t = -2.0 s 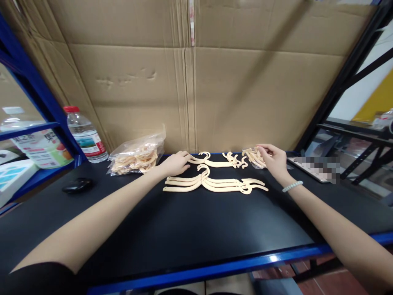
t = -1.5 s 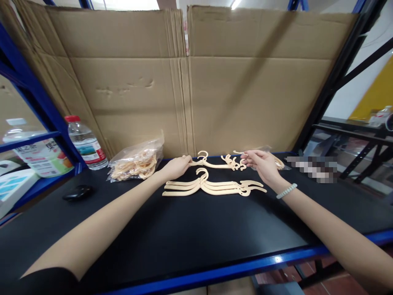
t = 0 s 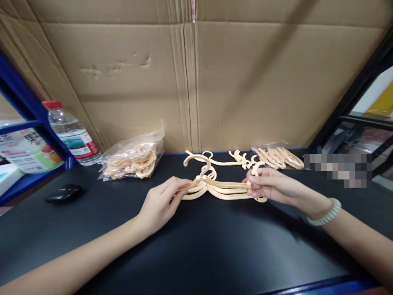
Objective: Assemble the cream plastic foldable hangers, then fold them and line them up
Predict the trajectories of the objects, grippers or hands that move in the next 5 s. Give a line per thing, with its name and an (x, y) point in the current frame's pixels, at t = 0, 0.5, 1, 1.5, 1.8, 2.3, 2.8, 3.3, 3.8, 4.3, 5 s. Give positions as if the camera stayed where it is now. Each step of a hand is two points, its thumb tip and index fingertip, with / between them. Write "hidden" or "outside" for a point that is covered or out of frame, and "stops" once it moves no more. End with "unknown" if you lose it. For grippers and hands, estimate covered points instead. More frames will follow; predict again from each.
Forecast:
cream plastic hanger: (208, 181) (208, 181) (205, 176) (203, 169) (213, 181) (214, 206) (213, 195) stops
cream plastic hanger: (212, 161) (212, 161) (212, 161) (212, 161) (212, 161) (212, 161) (212, 161) (212, 161) (212, 161) (212, 161) (214, 151)
cream hanger end piece: (255, 170) (257, 168) (260, 165) (262, 161) (272, 166) (270, 200) (265, 192) stops
left hand: (184, 191)/(191, 186) (183, 191)/(191, 185) (183, 190)/(190, 183) (181, 187)/(185, 177) (182, 193)/(188, 189) (185, 205)/(185, 210) (185, 199)/(186, 199) (187, 199)/(189, 199) (186, 199)/(185, 199) (187, 171)/(190, 171) (200, 152)/(199, 153)
right hand: (248, 180)/(252, 183) (248, 178)/(253, 180) (245, 178)/(251, 180) (257, 162)/(253, 166) (268, 170)/(269, 172) (274, 195)/(282, 203) (269, 192)/(281, 194) (260, 167)/(257, 166) (257, 169)/(251, 169) (256, 167)/(252, 170) (276, 150)/(268, 148)

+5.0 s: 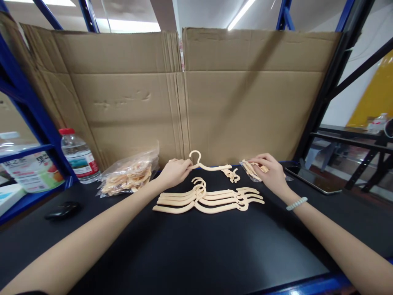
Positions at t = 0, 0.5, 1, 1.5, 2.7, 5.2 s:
cream plastic hanger: (202, 166) (191, 185) (193, 186) (195, 188) (194, 182) (201, 207)
cream hanger end piece: (252, 166) (234, 177) (237, 173) (234, 176) (243, 171) (246, 200)
left hand: (191, 168)/(190, 169) (179, 194)/(178, 190) (177, 196)/(182, 190) (178, 197)/(183, 192) (177, 195)/(182, 187) (186, 218)/(193, 213)
right hand: (254, 164)/(248, 163) (233, 176)/(229, 176) (230, 183)/(234, 181) (229, 185)/(234, 188) (234, 178)/(231, 176) (328, 185)/(321, 169)

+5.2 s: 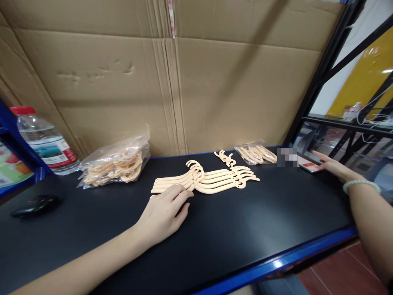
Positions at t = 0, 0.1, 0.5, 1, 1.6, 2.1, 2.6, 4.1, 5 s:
right hand: (315, 165)/(309, 151) (316, 163)/(312, 151) (295, 145)/(290, 145) (283, 149)/(280, 148) (315, 162)/(312, 157) (317, 168)/(311, 159) (316, 160)/(310, 158) (219, 156)/(229, 159) (223, 152)/(226, 151)

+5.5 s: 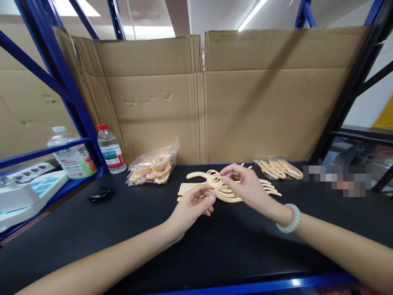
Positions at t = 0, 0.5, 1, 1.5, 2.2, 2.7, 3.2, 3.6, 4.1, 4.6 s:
cream plastic hanger: (221, 198) (218, 196) (231, 186) (236, 183) (234, 187) (231, 194) (228, 187) (232, 178) (225, 196) (221, 189)
cream hanger end piece: (271, 193) (268, 192) (279, 195) (275, 190) (272, 186) (269, 191) (275, 201) (278, 199) (275, 196) (281, 198)
cream hanger end piece: (203, 176) (171, 181) (168, 179) (181, 182) (185, 183) (181, 186) (171, 188) (177, 181) (172, 201) (168, 204)
left hand: (217, 198)/(215, 193) (189, 185)/(186, 186) (188, 188)/(185, 189) (191, 192)/(190, 196) (195, 199)/(191, 203) (196, 200)/(187, 204) (192, 195)/(188, 196) (204, 213)/(209, 225) (198, 223)/(212, 221) (205, 197)/(210, 184)
right hand: (221, 178)/(219, 176) (221, 201)/(228, 200) (234, 190)/(233, 183) (237, 185)/(234, 189) (238, 192)/(232, 192) (234, 199)/(228, 202) (233, 192)/(235, 203) (232, 180)/(236, 185) (227, 201)/(229, 202) (234, 191)/(231, 180)

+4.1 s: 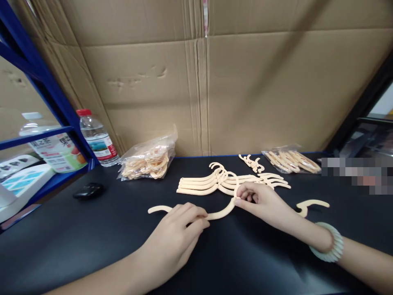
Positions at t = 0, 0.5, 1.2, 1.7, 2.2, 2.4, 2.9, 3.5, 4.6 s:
cream plastic hanger: (221, 188) (223, 189) (226, 172) (224, 175) (224, 175) (224, 175) (222, 173) (228, 158) (254, 167)
cream plastic hanger: (236, 200) (229, 192) stops
cream plastic hanger: (222, 183) (224, 184) (226, 169) (222, 170) stops
cream plastic hanger: (222, 179) (224, 180) (226, 166) (222, 167) stops
cream plastic hanger: (223, 176) (225, 176) (226, 164) stops
cream hanger end piece: (278, 185) (280, 184) (269, 169) hidden hidden hidden hidden hidden (303, 168)
cream hanger end piece: (309, 205) (322, 209) (322, 209) (322, 209) (322, 209) (322, 209) (322, 209) (322, 209) hidden
cream hanger end piece: hidden hidden hidden (252, 157) (251, 143) (217, 163) (185, 190) (189, 193) (177, 171)
left hand: (200, 230)/(217, 227) (208, 196)/(214, 180) (212, 173)/(213, 163) (224, 229)/(238, 213) (221, 224)/(228, 206) (220, 208)/(221, 189) (201, 189)/(206, 197) (215, 202)/(211, 200) (196, 181)/(190, 184)
right hand: (234, 201)/(237, 202) (241, 188)/(237, 175) (237, 170)/(234, 163) (251, 156)/(257, 162) (253, 144)/(256, 152) (233, 166)/(240, 174) (232, 172)/(232, 176) (237, 164)/(238, 165) (262, 172)/(257, 173)

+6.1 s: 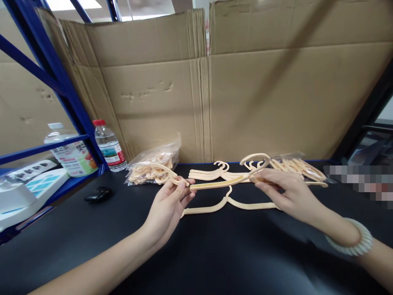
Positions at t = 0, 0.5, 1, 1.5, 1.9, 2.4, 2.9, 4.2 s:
cream plastic hanger: (247, 178) (248, 176) (248, 178) (249, 178) (249, 178) (249, 176) (249, 178) (230, 200)
cream hanger end piece: (313, 184) (312, 183) (310, 184) (312, 181) (314, 181) (316, 180) (314, 180) (290, 202)
cream hanger end piece: (170, 173) (178, 179) (184, 180) (185, 184) (186, 184) (185, 180) (186, 183) (168, 214)
left hand: (189, 180)/(185, 182) (196, 187)/(191, 189) (200, 197)/(193, 198) (198, 194)/(194, 197) (199, 196)/(193, 197) (197, 192)/(193, 196) (197, 195)/(194, 198) (227, 264)/(232, 227)
right hand: (258, 181)/(252, 181) (261, 181)/(254, 180) (259, 184)/(252, 185) (261, 183)/(253, 181) (261, 183)/(253, 181) (262, 182)/(255, 180) (261, 183)/(254, 180) (241, 204)/(244, 211)

